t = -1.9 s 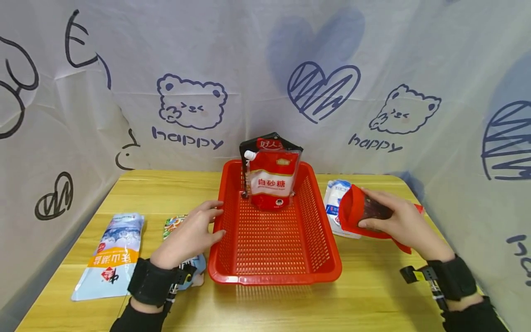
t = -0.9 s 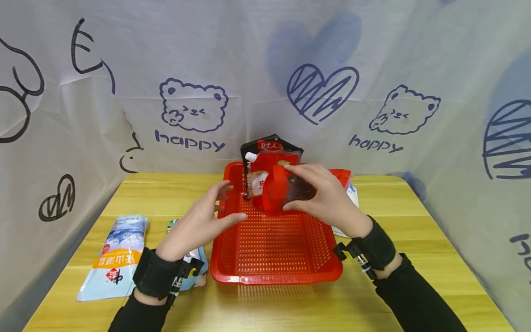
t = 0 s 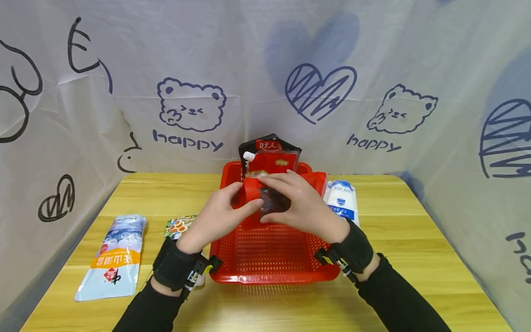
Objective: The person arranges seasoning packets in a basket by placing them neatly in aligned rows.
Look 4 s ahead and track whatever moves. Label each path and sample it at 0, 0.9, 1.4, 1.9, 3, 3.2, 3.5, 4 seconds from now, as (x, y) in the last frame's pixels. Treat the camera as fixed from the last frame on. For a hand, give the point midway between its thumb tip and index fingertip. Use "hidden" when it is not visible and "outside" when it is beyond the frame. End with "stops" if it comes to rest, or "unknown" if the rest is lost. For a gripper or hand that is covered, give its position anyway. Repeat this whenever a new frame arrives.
red dried chili pouch: (277, 197) (270, 190) (274, 190) (277, 189) (270, 201) (269, 202) (266, 205) (268, 200)
left hand: (258, 197) (236, 191) (238, 190) (240, 185) (261, 197) (260, 198) (258, 198) (227, 200)
right hand: (259, 198) (306, 173) (295, 188) (297, 186) (285, 187) (285, 182) (280, 182) (278, 177)

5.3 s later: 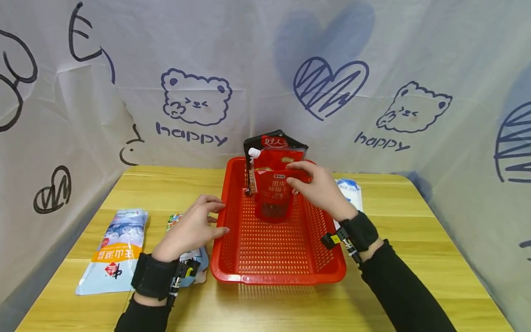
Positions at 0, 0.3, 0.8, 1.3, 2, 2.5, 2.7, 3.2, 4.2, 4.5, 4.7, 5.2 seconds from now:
white and blue sea salt pouch: (352, 197) (352, 197) (352, 197) (352, 197) (346, 208) (352, 208) (357, 207) (370, 197) (340, 193) (321, 204) (319, 210) (310, 216)
left hand: (228, 217) (227, 216) (228, 216) (227, 217) (227, 217) (228, 217) (228, 217) (228, 217) (227, 216) (229, 213) (234, 203) (259, 187)
right hand: (285, 173) (302, 163) (340, 158) (349, 179) (341, 195) (349, 189) (354, 186) (367, 171) (334, 165) (315, 175) (311, 178) (302, 183)

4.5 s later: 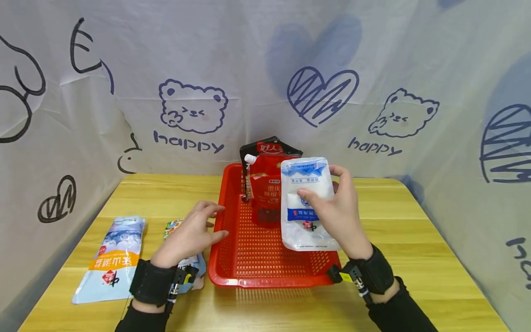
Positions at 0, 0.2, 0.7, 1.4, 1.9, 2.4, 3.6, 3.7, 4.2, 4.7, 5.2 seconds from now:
white and blue sea salt pouch: (309, 204) (304, 209) (293, 215) (273, 233) (265, 222) (271, 228) (267, 209) (267, 209) (272, 210) (271, 222) (268, 224)
left hand: (226, 218) (231, 208) (255, 191) (259, 192) (246, 186) (246, 188) (228, 180) (229, 179) (237, 184) (255, 202) (257, 213)
right hand: (309, 179) (305, 182) (297, 188) (274, 199) (274, 198) (273, 205) (282, 195) (279, 199) (284, 199) (279, 210) (273, 212)

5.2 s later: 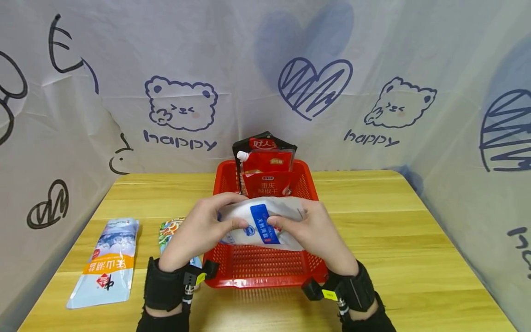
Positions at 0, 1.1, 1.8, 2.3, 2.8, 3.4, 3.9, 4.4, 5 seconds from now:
white and blue sea salt pouch: (261, 222) (253, 218) (246, 216) (254, 215) (255, 217) (263, 216) stops
light blue Heinz salad dressing pouch: (168, 236) (168, 236) (168, 236) (168, 236) (168, 236) (168, 236) (168, 236) (168, 236) (173, 257)
left hand: (250, 212) (246, 208) (214, 209) (216, 215) (216, 217) (216, 217) (214, 213) (175, 201) (179, 240)
right hand: (266, 210) (278, 198) (273, 195) (279, 197) (282, 193) (311, 196) (308, 203) stops

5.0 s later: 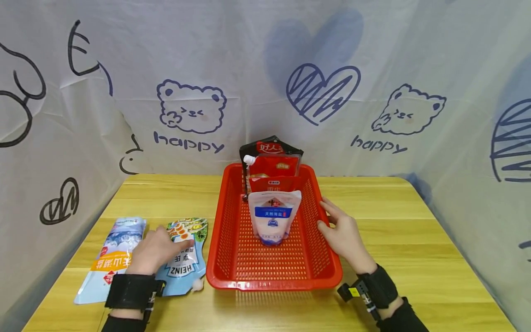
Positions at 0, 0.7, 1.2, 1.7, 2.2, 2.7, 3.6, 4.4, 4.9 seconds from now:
light blue Heinz salad dressing pouch: (183, 255) (181, 247) (172, 224) (184, 222) (218, 235) (228, 241) (243, 247) (251, 232) (249, 231)
left hand: (185, 240) (181, 221) (169, 194) (189, 185) (225, 195) (237, 202) (254, 214) (234, 219) (232, 217)
right hand: (314, 208) (314, 208) (314, 208) (314, 208) (318, 202) (297, 191) (262, 206) (290, 198) (287, 201)

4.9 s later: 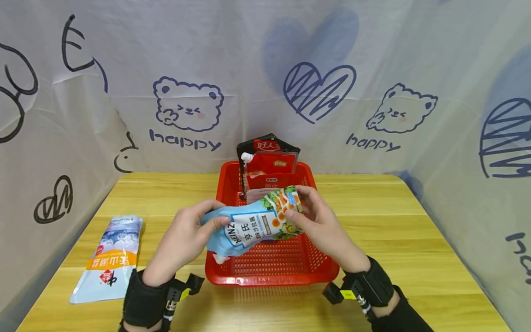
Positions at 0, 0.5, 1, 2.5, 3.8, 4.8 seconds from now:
light blue Heinz salad dressing pouch: (253, 224) (257, 235) (257, 238) (263, 227) (257, 240) (266, 232)
left hand: (231, 214) (238, 222) (246, 226) (242, 214) (248, 222) (220, 211)
right hand: (285, 198) (270, 216) (263, 230) (271, 212) (265, 218) (269, 214)

